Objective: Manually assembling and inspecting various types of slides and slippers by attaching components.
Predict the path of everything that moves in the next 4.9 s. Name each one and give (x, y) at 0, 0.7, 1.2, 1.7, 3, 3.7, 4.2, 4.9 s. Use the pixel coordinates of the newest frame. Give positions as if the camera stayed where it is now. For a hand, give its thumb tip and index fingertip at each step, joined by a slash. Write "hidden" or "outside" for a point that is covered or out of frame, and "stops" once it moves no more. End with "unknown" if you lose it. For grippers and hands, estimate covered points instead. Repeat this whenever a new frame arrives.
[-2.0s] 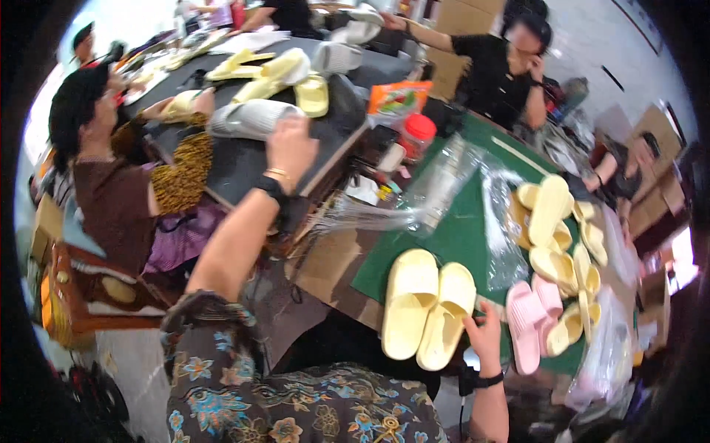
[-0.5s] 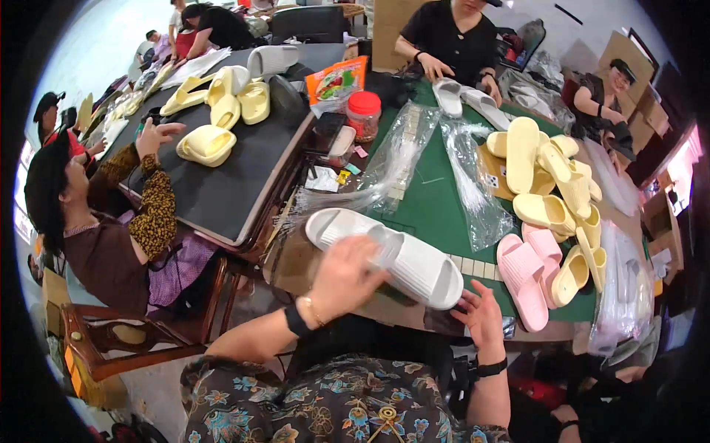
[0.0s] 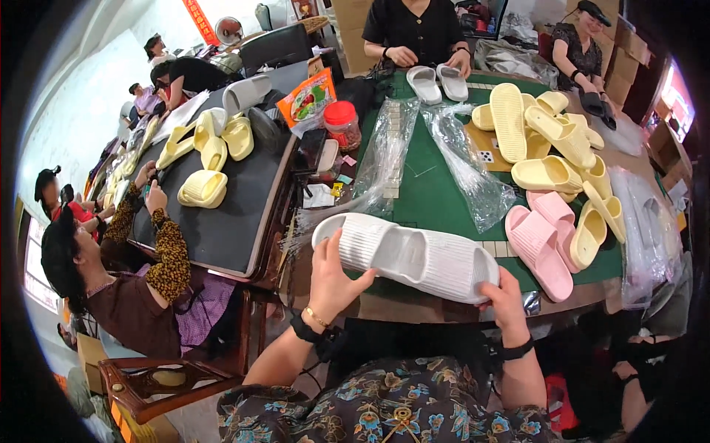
light grey ribbed slide: (366, 244) (390, 242) (390, 242) (397, 252) (442, 268) (430, 251) stops
light grey ribbed slide: (444, 266) (486, 273) (420, 279) (381, 298) (396, 270) stops
left hand: (372, 271)/(339, 231) (419, 317)/(409, 290) (373, 317)/(380, 299) (344, 274)/(350, 264) (346, 235)/(346, 239) (351, 262)/(351, 266) (340, 238)/(340, 241) (385, 238)/(386, 241)
right hand: (484, 285)/(480, 270) (493, 331)/(483, 330) (448, 348)/(443, 345) (406, 287)/(410, 270) (449, 259)/(462, 231) (356, 251)/(359, 259) (363, 254)/(366, 261) (392, 246)/(395, 253)

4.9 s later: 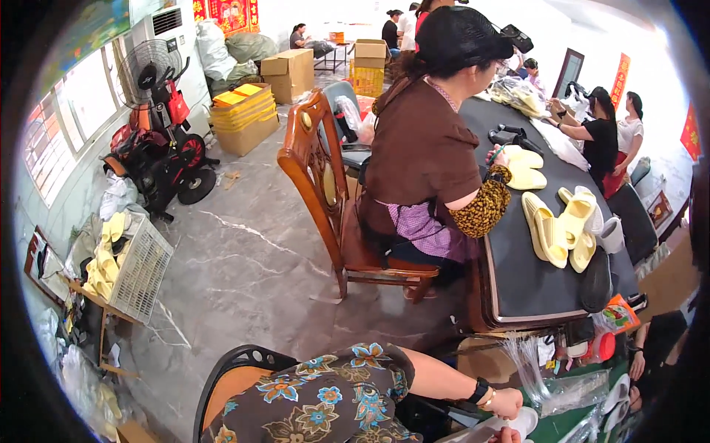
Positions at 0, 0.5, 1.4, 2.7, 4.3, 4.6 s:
thin clear plastic tie: hidden hidden outside outside (488, 435) (494, 437)
left hand: (510, 416)/(507, 417) (556, 366)/(555, 363) outside outside (521, 405)/(516, 398) (521, 413)/(521, 408)
right hand: (507, 427)/(501, 430) outside outside outside outside outside

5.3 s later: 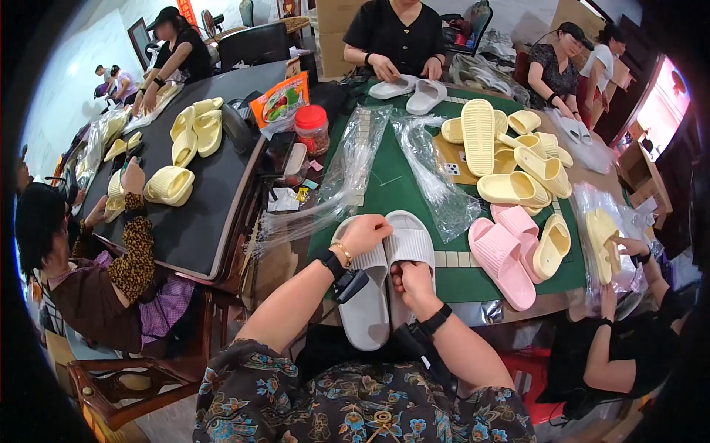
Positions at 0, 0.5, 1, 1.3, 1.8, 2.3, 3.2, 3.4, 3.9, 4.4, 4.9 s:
light grey ribbed slide: (410, 266) (406, 272) (407, 275) (408, 274) (402, 289) stops
thin clear plastic tie: (394, 246) hidden hidden hidden (417, 229) (406, 231) (390, 237) stops
left hand: (391, 230)/(384, 231) (392, 238)/(385, 242) (406, 240)/(405, 244) (411, 243)/(409, 246) (409, 240)/(406, 244) (396, 237)/(396, 236) (384, 239)/(385, 239) (383, 241)/(385, 240) (384, 241)/(384, 242) (385, 242)/(383, 243) (387, 246)/(384, 247)
right hand: (400, 261)/(395, 266) (394, 271)/(393, 278) (392, 269)/(389, 272) (394, 274)/(389, 277) (438, 246)/(432, 241) (415, 229)/(411, 230) (396, 243)/(397, 241) stops

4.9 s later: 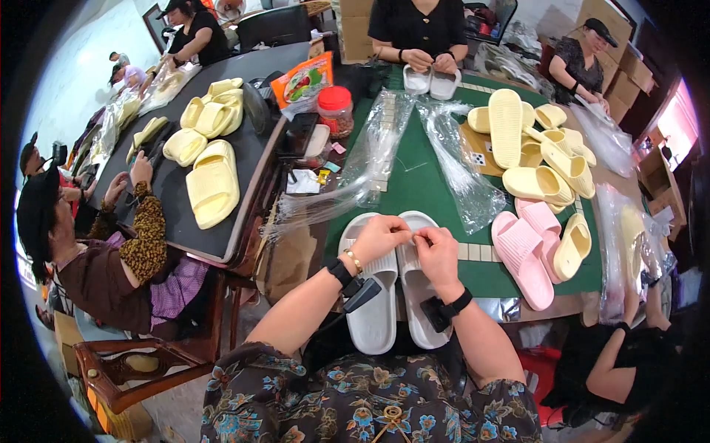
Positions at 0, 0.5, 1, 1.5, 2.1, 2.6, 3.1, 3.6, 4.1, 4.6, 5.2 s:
light grey ribbed slide: (422, 281) (422, 281) (428, 273) (583, 198) (567, 210) (567, 210) (567, 210) (567, 210) hidden hidden hidden
light grey ribbed slide: (369, 285) (369, 285) (369, 285) (551, 182) (544, 172) (544, 172) (544, 172) (544, 172) hidden hidden hidden
pale yellow ribbed slide: (213, 197) (213, 197) (220, 197) (209, 204) (372, 270) (329, 261) (382, 268) (383, 274) stops
pale yellow ribbed slide: (216, 164) (216, 164) (217, 163) (216, 128) (447, 270) (473, 295) (429, 277) (430, 276) (426, 277) stops
left hand: (410, 235)/(407, 236) (382, 217)/(372, 192) (213, 215)/(210, 205) (197, 234)/(193, 208) (338, 278)/(341, 258) (286, 252)/(291, 232) (376, 277)/(366, 244) (347, 216)/(344, 205) (342, 210)/(342, 206) (339, 207)/(339, 206) (314, 155)/(314, 155)
right hand: (418, 237)/(419, 237) (441, 239)/(444, 227) (453, 262)/(457, 248) (598, 217)/(610, 208) (479, 259)/(472, 254) (514, 251)/(510, 245) (449, 277)/(463, 246) (456, 276)/(463, 255) stops

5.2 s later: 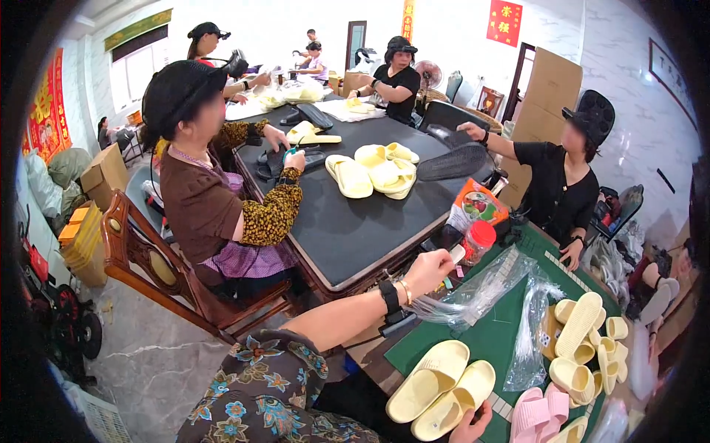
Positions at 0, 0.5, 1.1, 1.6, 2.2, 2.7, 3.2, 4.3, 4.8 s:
pale yellow ribbed slide: (455, 400) (484, 392) stops
thin clear plastic tie: (457, 266) (449, 288) (440, 371) (438, 391) (436, 413) (413, 404) (396, 423) (440, 377) (465, 361)
left hand: (449, 266)/(448, 266) (440, 269)/(443, 271) (430, 369)/(430, 366) (388, 323)/(389, 322) (417, 399)/(430, 389) (410, 388)/(406, 395) (390, 415)/(371, 420) (429, 354)/(420, 355) (443, 339)/(431, 338)
right hand: (470, 410)/(486, 403) (489, 410)/(499, 400) (435, 385)/(442, 369) (512, 407)/(499, 409) (458, 408)/(447, 413) (433, 417)/(420, 414) (408, 429)/(388, 439) (457, 412)/(448, 409) (490, 379)/(489, 386)

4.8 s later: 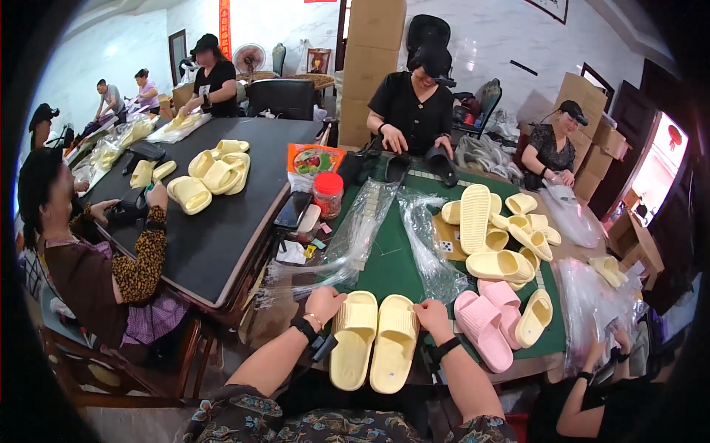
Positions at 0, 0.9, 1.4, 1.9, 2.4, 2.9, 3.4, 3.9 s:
thin clear plastic tie: (379, 305) (380, 311) (380, 313) (381, 314) (379, 313) (379, 314) (378, 320) (390, 314)
left hand: (344, 297)/(334, 302) (373, 310)/(372, 307) (373, 311)/(371, 309) (375, 314)/(373, 312) (374, 314)/(373, 312) (375, 318)/(373, 315) (376, 321)/(374, 320) (379, 314)/(377, 303)
right hand: (415, 307)/(420, 313) (388, 317)/(389, 315) (387, 318)/(388, 317) (387, 318)/(388, 317) (387, 319)/(388, 317) (386, 320)/(386, 317) (384, 322)/(384, 321) (400, 321)/(400, 314)

